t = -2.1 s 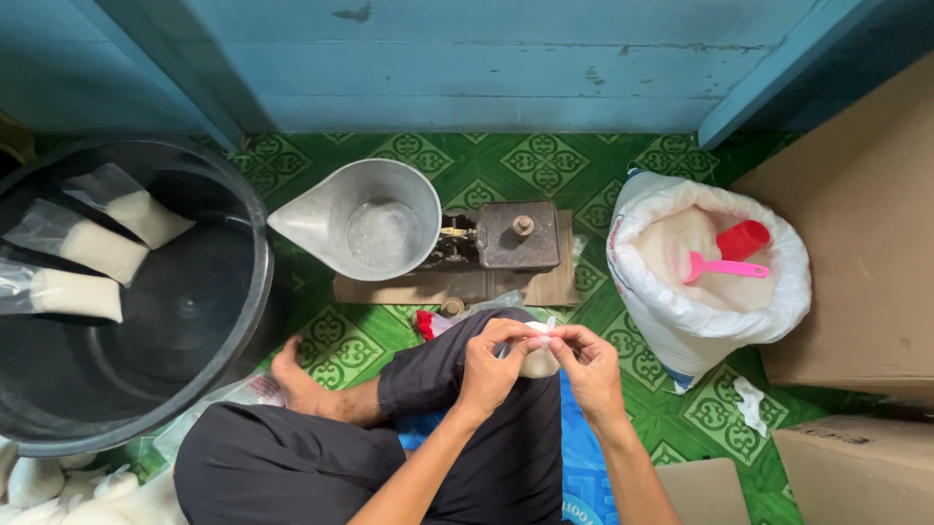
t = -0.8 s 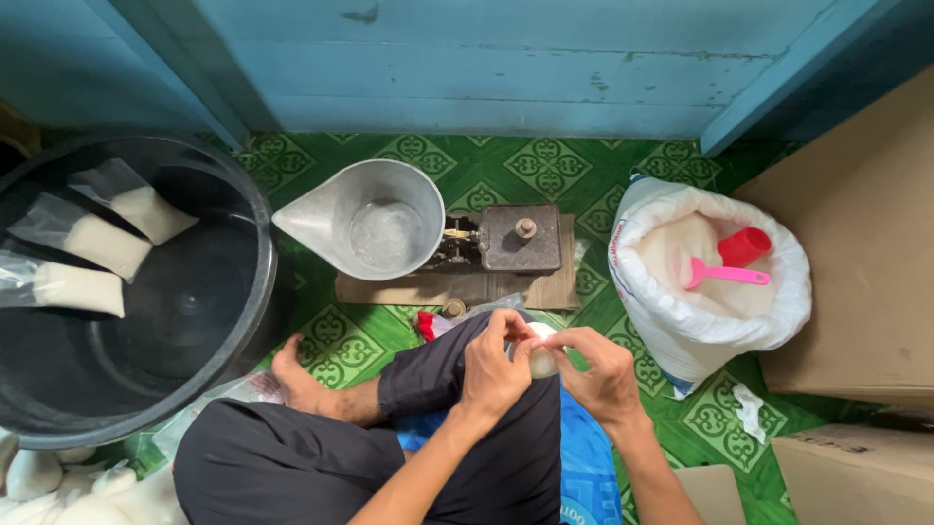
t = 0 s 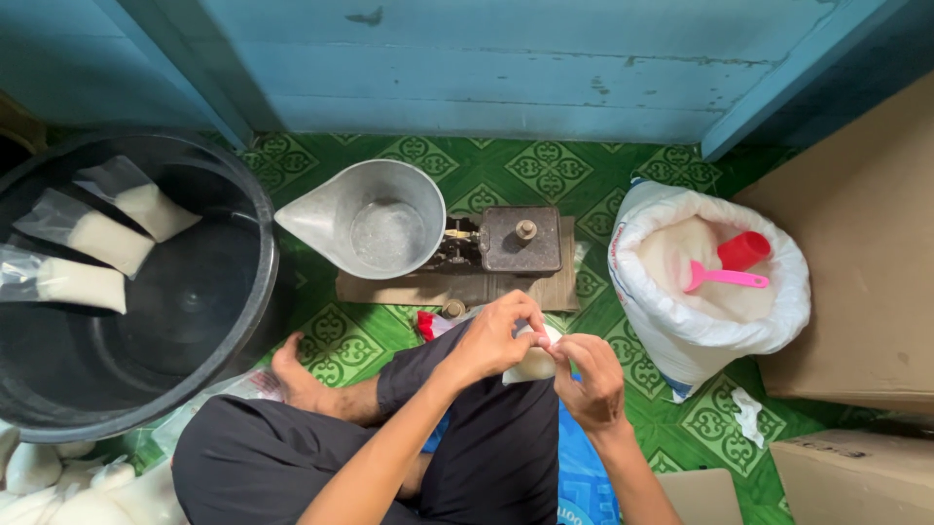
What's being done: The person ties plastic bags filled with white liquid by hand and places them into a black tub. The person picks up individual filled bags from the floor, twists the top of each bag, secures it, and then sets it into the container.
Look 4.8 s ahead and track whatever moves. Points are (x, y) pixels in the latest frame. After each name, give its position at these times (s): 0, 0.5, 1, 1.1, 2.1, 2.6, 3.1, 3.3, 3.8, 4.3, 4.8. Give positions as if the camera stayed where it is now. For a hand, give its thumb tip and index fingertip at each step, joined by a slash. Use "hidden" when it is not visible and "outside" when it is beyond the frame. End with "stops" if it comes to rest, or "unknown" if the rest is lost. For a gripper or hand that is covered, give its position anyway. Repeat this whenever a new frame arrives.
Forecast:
plastic bag with white filling: (534, 359) (539, 351) (541, 353) (544, 353) (468, 344) (287, 414) (314, 402) outside outside outside outside
left hand: (547, 341)/(540, 335) (523, 325)/(521, 330) (562, 385)/(534, 325) (563, 380)/(537, 327) (456, 434)/(380, 347) (303, 498)/(294, 385) outside/(184, 423) outside/(156, 495) outside outside outside
right hand: (555, 343)/(553, 347) (567, 361)/(563, 362) (572, 364)/(560, 361) (580, 366)/(565, 360) (507, 386)/(488, 285) (370, 406)/(365, 314) (355, 398)/(325, 410) outside outside/(149, 519) (288, 490)/(278, 442) (284, 480)/(277, 432)

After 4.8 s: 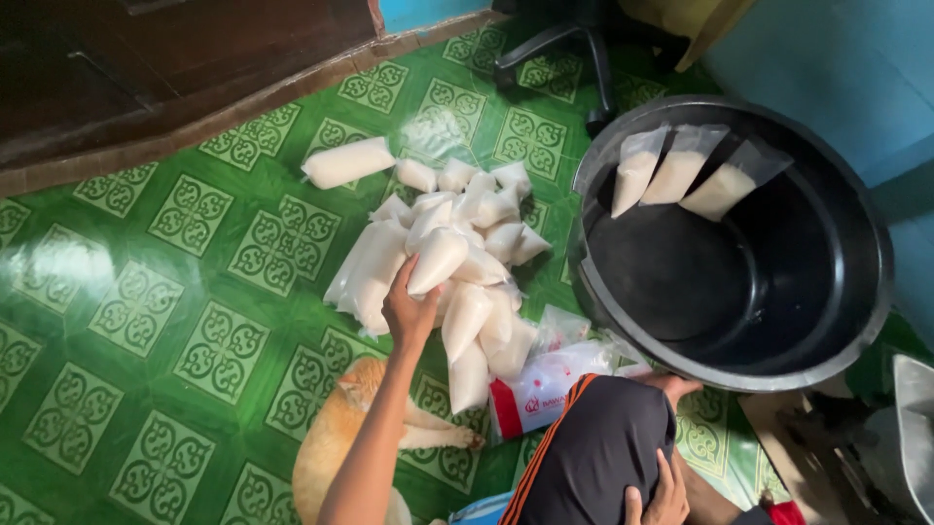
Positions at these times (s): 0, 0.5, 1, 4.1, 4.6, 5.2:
plastic bag with white filling: (436, 260) (419, 268) (403, 276) stops
plastic bag with white filling: (635, 172) (635, 172) (635, 172) (700, 226) (873, 356) outside
left hand: (436, 288)/(416, 258) (419, 292)/(397, 260) (480, 308)/(456, 279) unknown
right hand: (630, 487)/(662, 453) (628, 486)/(659, 453) (620, 485)/(651, 453) (728, 198)/(719, 204) outside/(931, 346) outside

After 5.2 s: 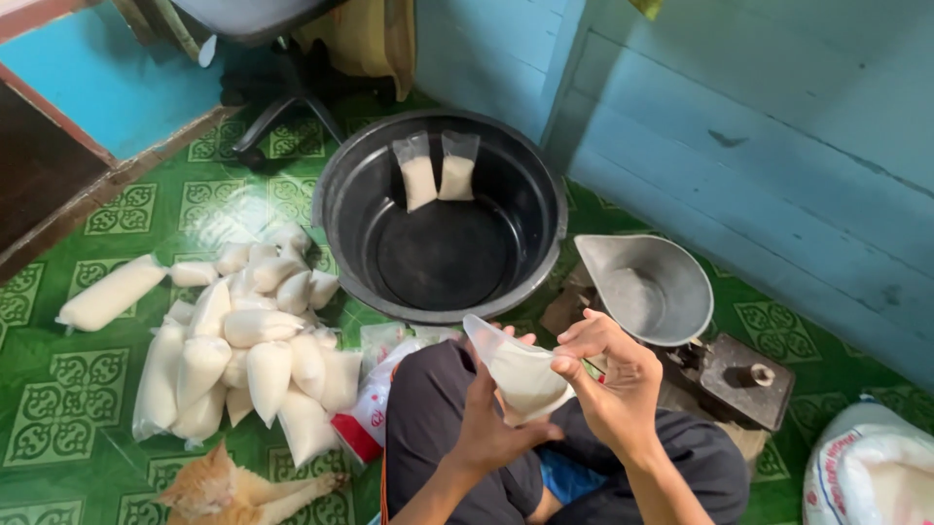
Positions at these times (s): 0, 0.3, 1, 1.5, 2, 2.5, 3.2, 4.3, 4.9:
plastic bag with white filling: (522, 376) (549, 384) (573, 394) (557, 390) (557, 401) (567, 431) (579, 460) (596, 495) outside
left hand: (558, 434)/(522, 341) (580, 420)/(541, 364) (604, 489)/(581, 364) (603, 459)/(572, 372) (590, 443)/(562, 379) (587, 475)/(569, 401) (598, 478)/(584, 429) (627, 517)/(602, 499) outside/(622, 516)
right hand: (553, 357)/(562, 363) (599, 391)/(594, 367) (545, 468)/(553, 385) (553, 444)/(538, 416) (574, 480)/(541, 381) (611, 511)/(603, 432) (649, 462)/(648, 456) (583, 474)/(649, 482) outside/(687, 516)

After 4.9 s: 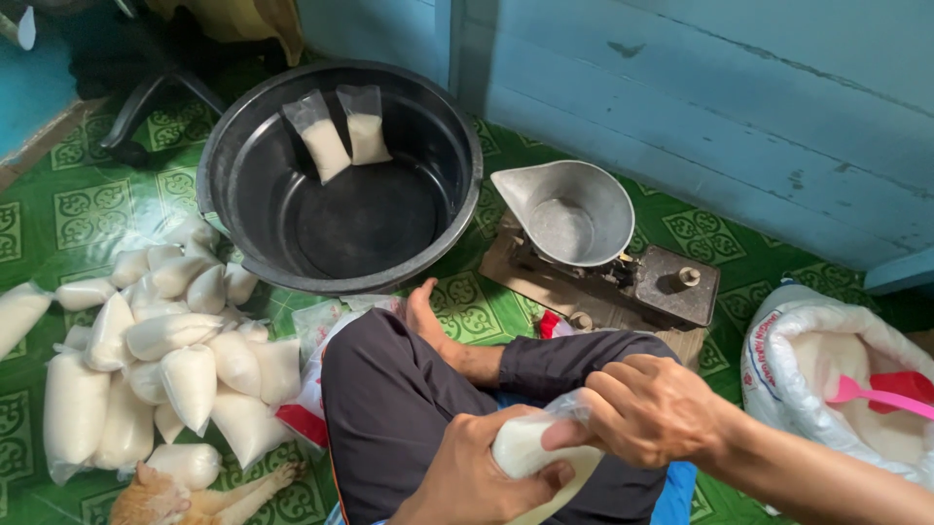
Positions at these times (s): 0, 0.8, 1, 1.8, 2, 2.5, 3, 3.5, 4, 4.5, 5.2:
plastic bag with white filling: (543, 452) (640, 388) (661, 388) (678, 378) (694, 383) (729, 454) (717, 422) (710, 401) (693, 391) (670, 420) (692, 410)
left hand: (562, 468)/(555, 435) (661, 407)/(646, 372) (693, 407)/(678, 373) (708, 351)/(709, 347) (699, 354)/(693, 332) (724, 478)/(782, 456) (721, 455)/(714, 400) (705, 441)/(715, 382) (688, 421)/(680, 386) (685, 449)/(671, 408) (713, 443)/(685, 402)
right hand: (546, 444)/(610, 418) (740, 426)/(699, 335) (622, 423)/(658, 369) (640, 404)/(660, 368) (658, 420)/(662, 411) (718, 444)/(667, 399) (790, 388)/(743, 363) (777, 384)/(775, 396) (707, 384)/(741, 332) (694, 369)/(727, 399) (701, 370)/(750, 394)

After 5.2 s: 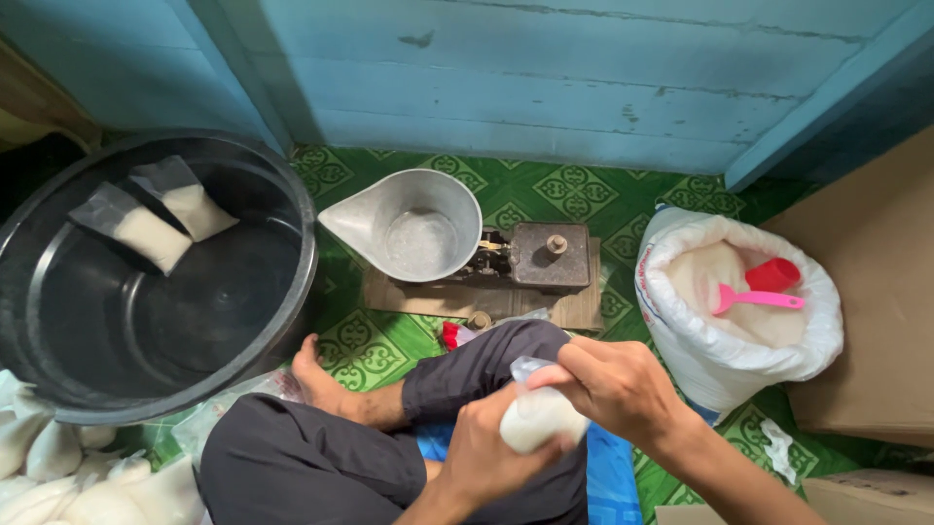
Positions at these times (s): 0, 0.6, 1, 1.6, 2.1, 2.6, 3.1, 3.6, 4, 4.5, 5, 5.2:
plastic bag with white filling: (541, 416) (556, 352) (562, 350) (556, 358) (573, 356) (570, 358) (563, 361) (558, 373) (567, 376) (565, 378) stops
left hand: (570, 443)/(545, 402) (575, 367)/(555, 337) (571, 364)/(553, 310) (544, 346)/(542, 347) (581, 389)/(590, 305) (544, 359)/(539, 345) (544, 341)/(539, 340) (557, 352)/(546, 342) (558, 353)/(552, 347) (556, 353)/(547, 354) (547, 360)/(540, 364) (542, 367)/(540, 376)
right hand: (533, 375)/(584, 383) (587, 357)/(587, 321) (593, 342)/(591, 341) (582, 343)/(588, 342) (579, 343)/(576, 344) (591, 344)/(584, 342) (591, 348)/(594, 342) (563, 360)/(583, 342) (579, 365)/(588, 356) (582, 363)/(591, 355) (578, 370)/(588, 368) (579, 368)/(589, 368)

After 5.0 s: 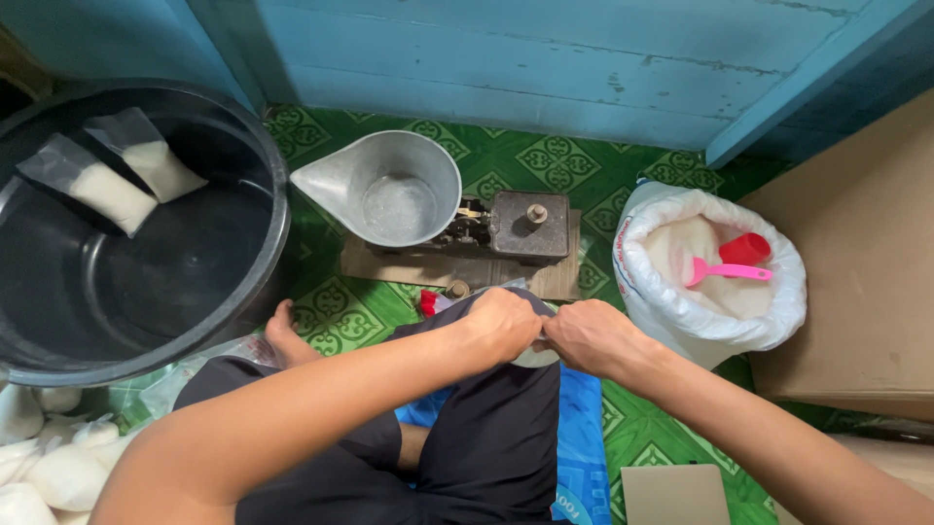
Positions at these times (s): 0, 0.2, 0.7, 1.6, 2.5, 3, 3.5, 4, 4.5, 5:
plastic bag with white filling: (537, 350) (540, 353) (550, 360) (548, 344) (562, 338) (553, 347) (551, 346) (545, 349) (552, 347) (553, 355)
left hand: (525, 331)/(517, 335) (520, 337)/(517, 346) (527, 352)/(523, 357) (553, 338)/(537, 307) (538, 328)/(529, 335) (540, 333)/(533, 337) (527, 333)/(527, 343) (531, 330)/(522, 337) (529, 331)/(527, 338) (535, 348)/(526, 354)
right hand: (554, 340)/(564, 338) (555, 338)/(565, 338) (575, 349)/(573, 344) (567, 330)/(581, 335) (575, 345)/(592, 310) (568, 341)/(576, 324) (572, 342)/(576, 341) (568, 340)/(574, 343) (561, 348)/(586, 348) (576, 350)/(592, 353)

